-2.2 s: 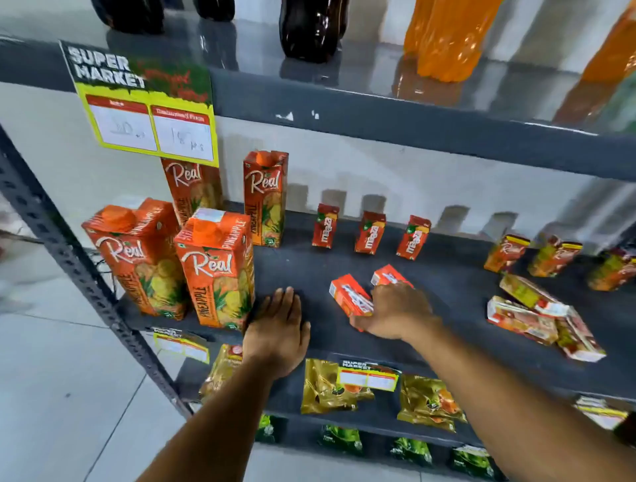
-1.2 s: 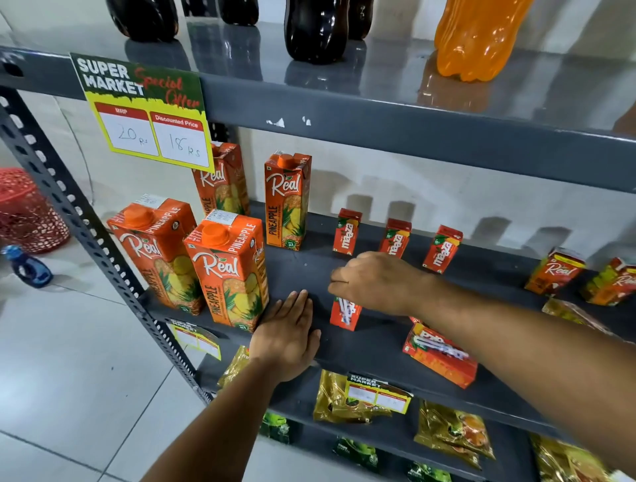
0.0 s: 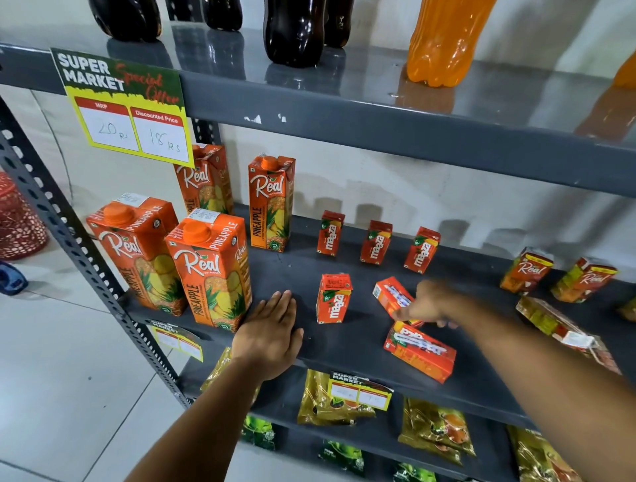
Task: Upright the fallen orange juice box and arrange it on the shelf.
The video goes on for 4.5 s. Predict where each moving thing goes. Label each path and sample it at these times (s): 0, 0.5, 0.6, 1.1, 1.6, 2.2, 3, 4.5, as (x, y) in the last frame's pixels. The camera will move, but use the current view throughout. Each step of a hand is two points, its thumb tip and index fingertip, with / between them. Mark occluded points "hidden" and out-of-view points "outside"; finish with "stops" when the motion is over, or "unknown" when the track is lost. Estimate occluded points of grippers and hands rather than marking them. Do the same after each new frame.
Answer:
orange Maaza juice box: (396, 299) (384, 295) (382, 302) (381, 300) (385, 300) stops
orange Maaza juice box: (420, 351) (420, 351) (420, 351) (420, 351) (420, 351) (420, 350) (442, 338) (451, 307)
right hand: (396, 320)/(422, 309) (405, 294)/(392, 276) (388, 291)/(386, 285) (393, 294)/(375, 273) (364, 276)/(399, 277) (430, 382)/(435, 348) (448, 357)/(455, 327) (420, 318)/(456, 316)

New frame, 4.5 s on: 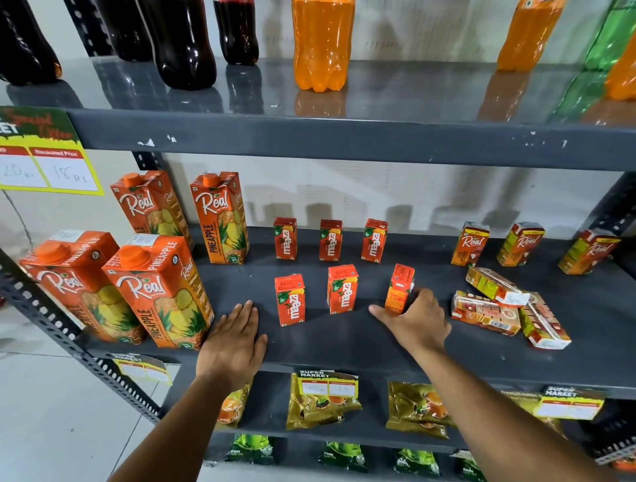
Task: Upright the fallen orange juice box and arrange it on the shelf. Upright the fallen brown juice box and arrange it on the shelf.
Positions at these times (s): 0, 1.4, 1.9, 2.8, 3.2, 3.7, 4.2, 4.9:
small brown Real juice box: (497, 286) (525, 281) (581, 275) (594, 290) (600, 286) (601, 304) (612, 308) (631, 302)
left hand: (263, 331)/(252, 306) (469, 353)/(435, 330) (468, 351)/(433, 336) (467, 355)/(434, 337) (471, 351)/(434, 337) (468, 355)/(434, 335) (472, 354)/(435, 331) (473, 354)/(437, 329)
right hand: (375, 304)/(409, 296) (489, 286)/(507, 286) (564, 291)/(579, 273) (567, 307)/(594, 297) (628, 296)/(605, 271) (625, 300)/(578, 283) (584, 277)/(608, 279) (519, 331)/(537, 324)

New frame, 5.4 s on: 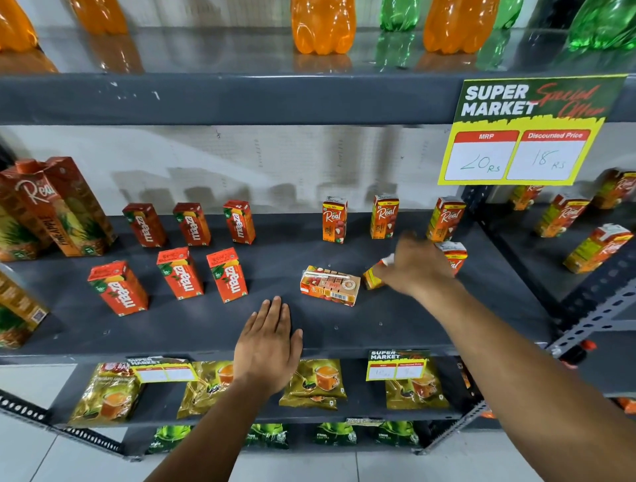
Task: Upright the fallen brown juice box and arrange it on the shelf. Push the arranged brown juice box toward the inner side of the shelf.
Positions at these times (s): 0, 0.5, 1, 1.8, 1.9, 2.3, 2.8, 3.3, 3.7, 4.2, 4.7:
small brown Real juice box: (449, 260) (449, 260) (449, 260) (449, 260) (449, 260) (449, 260) (449, 260) (449, 260) (449, 260) (417, 266) (418, 266)
small brown Real juice box: (381, 271) (387, 276) (382, 269) (382, 269) (382, 269) (382, 269) (382, 269) (382, 269) (382, 269) (395, 267) (393, 265)
small brown Real juice box: (330, 285) (330, 285) (327, 286) (320, 271) (319, 276) (319, 279) (336, 285) (344, 273) (345, 269) (363, 268) (362, 269)
left hand: (298, 328)/(282, 307) (301, 330)/(285, 309) (299, 328)/(283, 305) (297, 329)/(282, 301) (298, 328)/(283, 301) (297, 329)/(283, 302) (297, 328)/(283, 304) (297, 329)/(282, 302) (306, 263)/(301, 261) (369, 253)/(363, 253) (379, 301)/(362, 264)
right hand: (375, 266)/(398, 249) (364, 253)/(395, 246) (320, 284)/(324, 253) (298, 265)/(324, 232) (304, 275)/(306, 233) (326, 270)/(311, 266) (309, 253)/(339, 251) (318, 238)/(352, 234) (467, 238)/(467, 243) (421, 241)/(423, 243) (398, 301)/(402, 266)

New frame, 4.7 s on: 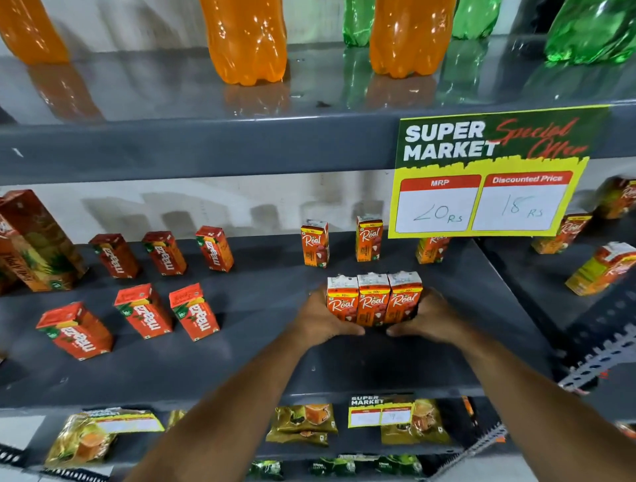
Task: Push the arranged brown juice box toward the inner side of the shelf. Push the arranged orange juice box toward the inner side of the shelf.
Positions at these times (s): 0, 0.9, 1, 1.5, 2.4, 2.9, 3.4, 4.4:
orange Maaza juice box: (75, 330) (75, 330) (75, 330) (75, 330) (75, 330) (119, 318) (125, 321) (98, 358)
orange Maaza juice box: (144, 310) (144, 310) (144, 310) (144, 310) (144, 310) (144, 310) (142, 316) (116, 362)
orange Maaza juice box: (194, 311) (194, 311) (194, 311) (194, 311) (194, 311) (184, 305) (170, 311) (150, 359)
small brown Real juice box: (402, 297) (417, 327) (431, 346) (433, 352) (394, 364) hidden hidden hidden
small brown Real juice box: (373, 299) (383, 329) (394, 348) (396, 354) (374, 360) hidden hidden hidden
small brown Real juice box: (343, 299) (348, 326) (356, 345) (357, 348) (364, 358) stops
left hand: (362, 336)/(345, 293) (373, 368)/(355, 325) (383, 387)/(359, 342) (386, 393)/(360, 339) (83, 369)/(46, 324) (122, 348)/(121, 313) (125, 351)/(135, 313) (102, 398)/(122, 354)
right hand: (381, 337)/(387, 294) (394, 370)/(395, 324) (403, 387)/(403, 342) (406, 400)/(407, 337) (203, 356)/(217, 291) (180, 332)/(179, 308) (168, 342)/(163, 316) (133, 401)/(133, 368)

